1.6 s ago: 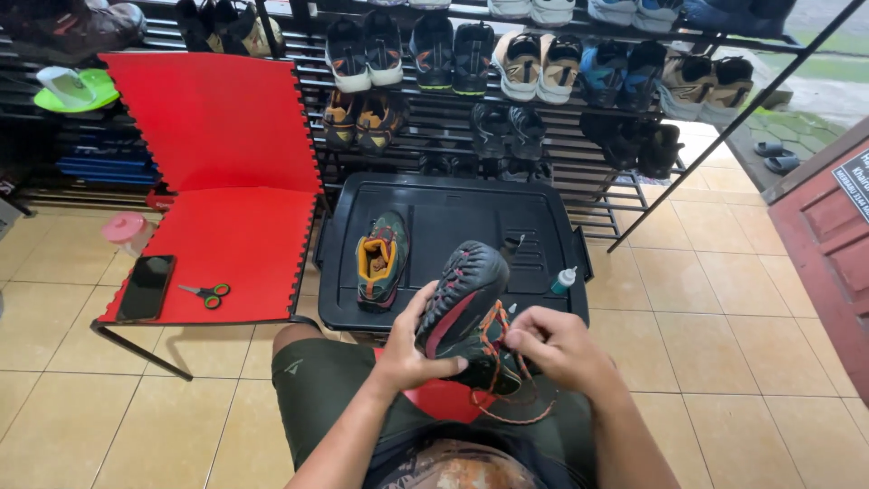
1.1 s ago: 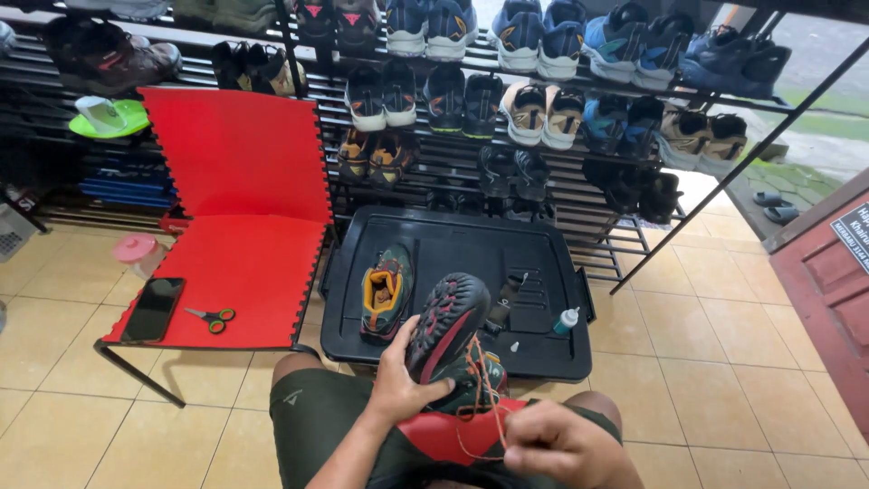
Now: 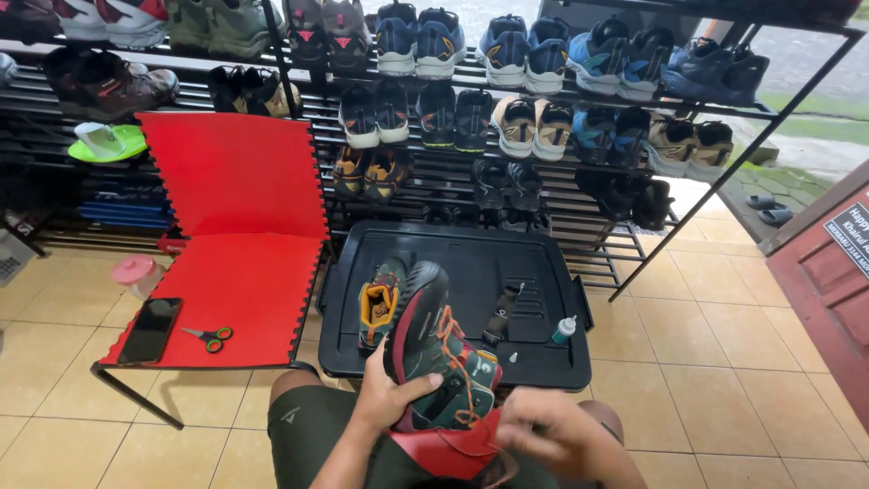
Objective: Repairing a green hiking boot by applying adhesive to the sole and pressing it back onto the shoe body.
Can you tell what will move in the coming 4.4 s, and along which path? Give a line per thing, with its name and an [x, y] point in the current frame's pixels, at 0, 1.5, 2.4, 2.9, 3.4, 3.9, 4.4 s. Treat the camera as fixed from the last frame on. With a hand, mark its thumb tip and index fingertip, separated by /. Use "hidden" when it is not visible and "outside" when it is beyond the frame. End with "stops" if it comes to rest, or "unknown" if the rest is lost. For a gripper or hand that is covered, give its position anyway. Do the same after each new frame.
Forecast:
green hiking boot with red sole: [437, 348] [463, 382] [465, 384] [469, 385] stops
orange shoelace: [462, 374] [485, 389] [484, 403] [505, 373] [494, 401] [491, 402] [515, 375]
left hand: [441, 375]/[426, 329] [475, 398]/[471, 356] [474, 408]/[465, 357] [470, 408]/[438, 348] [477, 418]/[464, 355] [476, 407]/[457, 350] [470, 416]/[449, 345]
right hand: [502, 432]/[505, 440] [497, 383]/[493, 359] [490, 388]/[485, 372] [553, 360]/[550, 348] [511, 378]/[506, 377] [495, 389]/[489, 372] [573, 343]/[570, 340]

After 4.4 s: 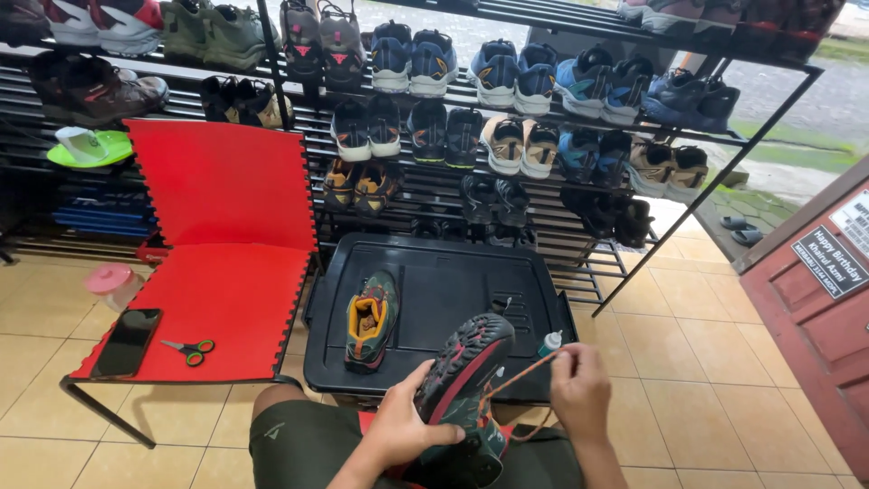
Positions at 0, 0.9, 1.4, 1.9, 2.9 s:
green hiking boot with red sole: [464, 397] [452, 400] [457, 388] [446, 409] [458, 395]
orange shoelace: [505, 387] [485, 403] [479, 360] [479, 379] [479, 430]
left hand: [463, 428]/[440, 357] [455, 426]/[450, 375] [437, 383]/[455, 339] [454, 396]/[457, 390] [464, 423]/[443, 376]
right hand: [562, 356]/[558, 353] [506, 391]/[505, 401] [499, 373]/[496, 354] [492, 368]/[494, 370] [481, 414]/[482, 418]

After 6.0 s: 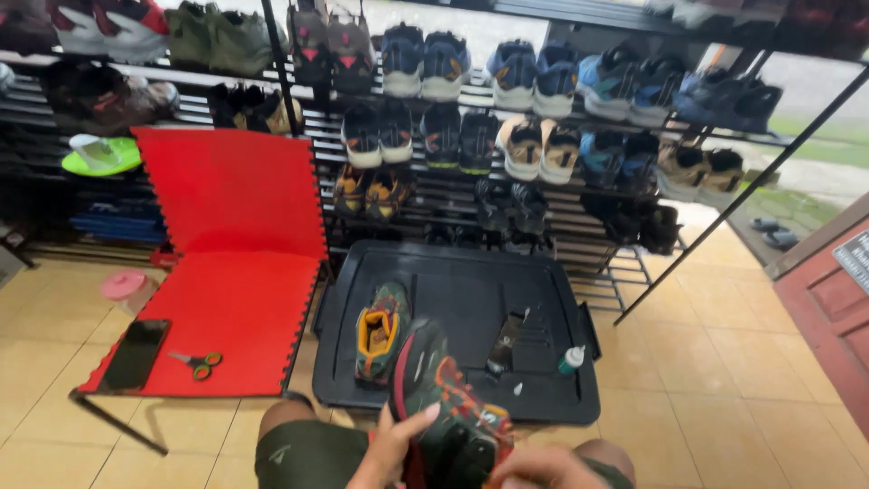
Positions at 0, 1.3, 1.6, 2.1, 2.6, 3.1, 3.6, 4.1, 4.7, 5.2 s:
green hiking boot with red sole: [445, 407] [495, 456] [495, 457] [497, 459] [494, 458] [495, 453] [484, 440] [478, 430] [485, 444] [481, 457]
orange shoelace: [462, 395] [532, 448] [531, 426] [526, 431] [537, 404] [515, 401] [514, 396] [498, 427] [527, 395] [509, 418]
left hand: [433, 407]/[418, 385] [491, 411]/[508, 410] [494, 417]/[509, 419] [496, 415]/[508, 417] [496, 418]/[506, 418] [493, 415]/[503, 414] [485, 413]/[494, 401] [480, 417]/[479, 381] [490, 430]/[495, 396] [480, 422]/[493, 413]
right hand: [502, 484]/[484, 474] [519, 394]/[506, 374] [553, 383]/[544, 375] [521, 399]/[518, 383] [577, 374]/[573, 371] [524, 406]/[518, 385] [529, 410]/[529, 406] [521, 419]/[527, 417] [564, 362]/[557, 369] [507, 395]/[510, 388]

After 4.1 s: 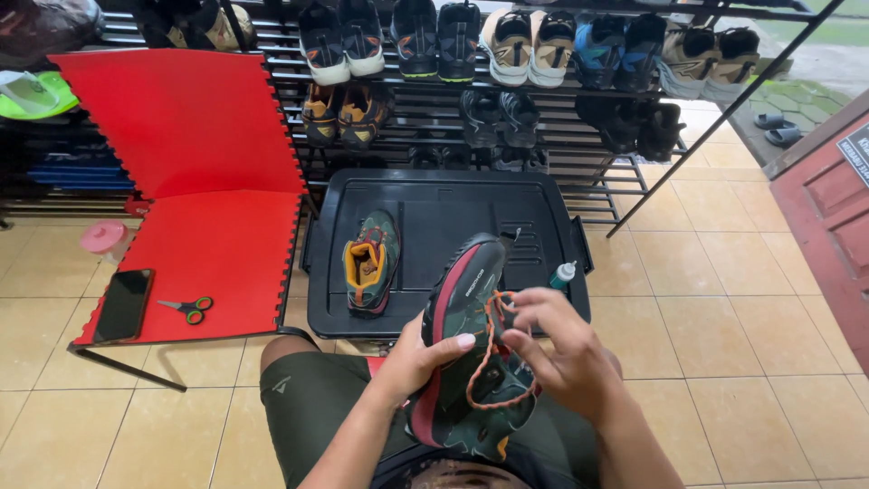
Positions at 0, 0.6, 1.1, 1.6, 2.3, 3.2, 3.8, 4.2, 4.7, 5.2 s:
green hiking boot with red sole: [470, 350] [477, 362] [474, 374] [470, 379] [472, 374] [473, 373] [460, 374] [469, 366] [464, 368] [446, 363]
orange shoelace: [489, 346] [519, 313] [501, 336] [504, 341] [497, 335] [504, 330] [527, 324] [497, 322] [511, 309] [472, 319]
left hand: [470, 339]/[469, 304] [481, 350]/[486, 317] [471, 343]/[485, 333] [473, 346]/[488, 348] [470, 345]/[482, 343] [469, 347]/[480, 346] [454, 350]/[469, 350] [448, 348]/[466, 333] [452, 349]/[454, 339] [417, 347]/[448, 333]
right hand: [511, 337]/[518, 334] [556, 278]/[548, 285] [498, 314]/[501, 308] [506, 315]/[503, 311] [501, 315]/[501, 310] [520, 315]/[517, 300] [626, 272]/[617, 263] [505, 312]/[500, 301] [553, 281]/[546, 286] [558, 310]/[555, 297]

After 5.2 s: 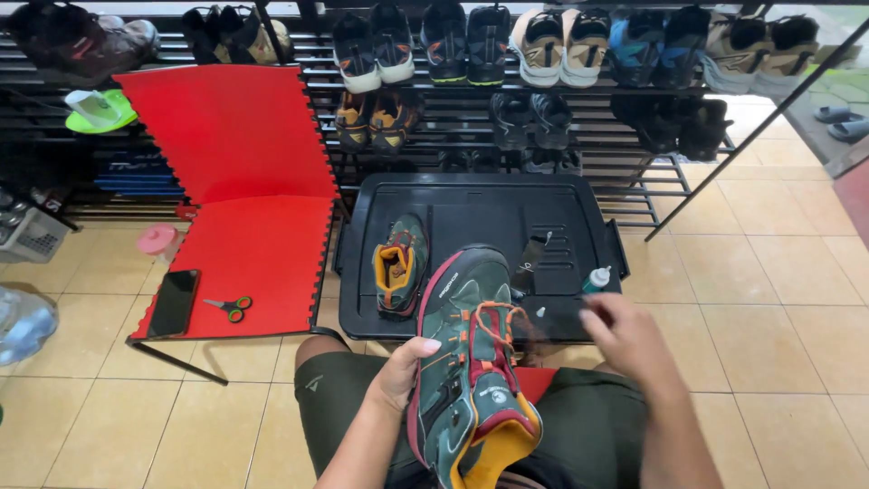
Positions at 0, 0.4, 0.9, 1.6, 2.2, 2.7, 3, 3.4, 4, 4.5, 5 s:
green hiking boot with red sole: [470, 367] [486, 385] [477, 387] [490, 385] [476, 388] [482, 385] [479, 384] [470, 377] [468, 386] [450, 396] [458, 370]
orange shoelace: [497, 323] [508, 340] [525, 341] [520, 349] [543, 323] [553, 303] [532, 346] [573, 330] [528, 353] [657, 338] [524, 347]
left hand: [441, 350]/[473, 337] [457, 367]/[487, 337] [468, 368]/[488, 347] [472, 371]/[495, 350] [467, 368]/[488, 344] [467, 366]/[489, 344] [467, 369]/[489, 340] [451, 360]/[477, 342] [467, 360]/[480, 353] [467, 368]/[483, 383] [450, 347]/[472, 346]
right hand: [587, 315]/[584, 303] [519, 336]/[523, 330] [551, 324]/[549, 319] [536, 340]/[534, 321] [606, 311]/[605, 299] [559, 329]/[550, 318] [542, 334]/[535, 332] [656, 321]/[646, 312] [535, 338]/[532, 338] [717, 305]/[707, 315] [529, 346]/[525, 340]

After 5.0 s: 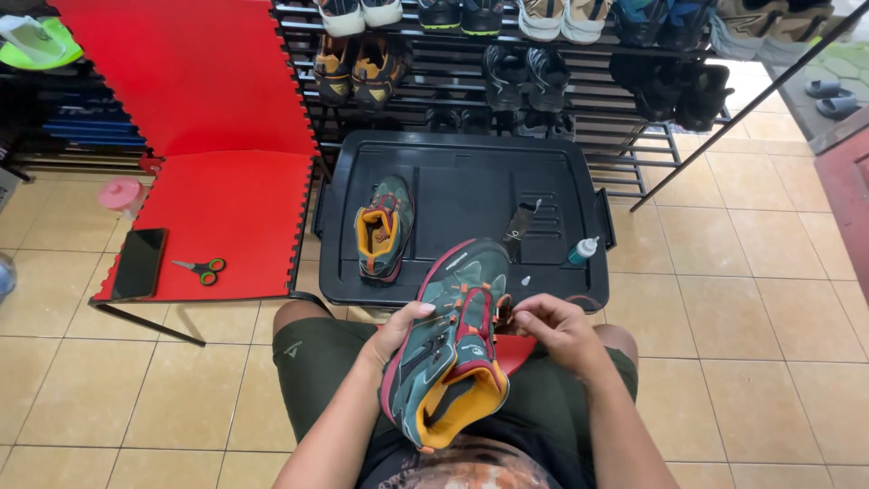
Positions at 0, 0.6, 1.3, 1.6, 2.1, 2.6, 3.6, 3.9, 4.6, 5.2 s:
green hiking boot with red sole: [448, 345] [457, 356] [458, 324] [451, 310] [447, 243] stops
orange shoelace: [511, 315] [505, 317] [511, 350] [490, 345] [469, 297] [494, 316] [468, 309] [471, 308] [505, 322] [523, 351]
left hand: [434, 315]/[457, 313] [442, 336]/[460, 317] [428, 292]/[455, 299] [430, 281]/[418, 301] [462, 329]/[453, 305] [474, 305]/[478, 323] [440, 263]/[463, 284] [431, 267]/[457, 293] [496, 315]/[503, 302] [521, 343]/[524, 347]
right hand: [516, 315]/[511, 308] [508, 297]/[507, 307] [509, 347]/[511, 361] [482, 311]/[483, 319] [468, 281]/[471, 295] [523, 300]/[517, 291] [467, 320]/[472, 315] [475, 316]/[472, 320] [527, 317]/[521, 319] [527, 357]/[509, 292]

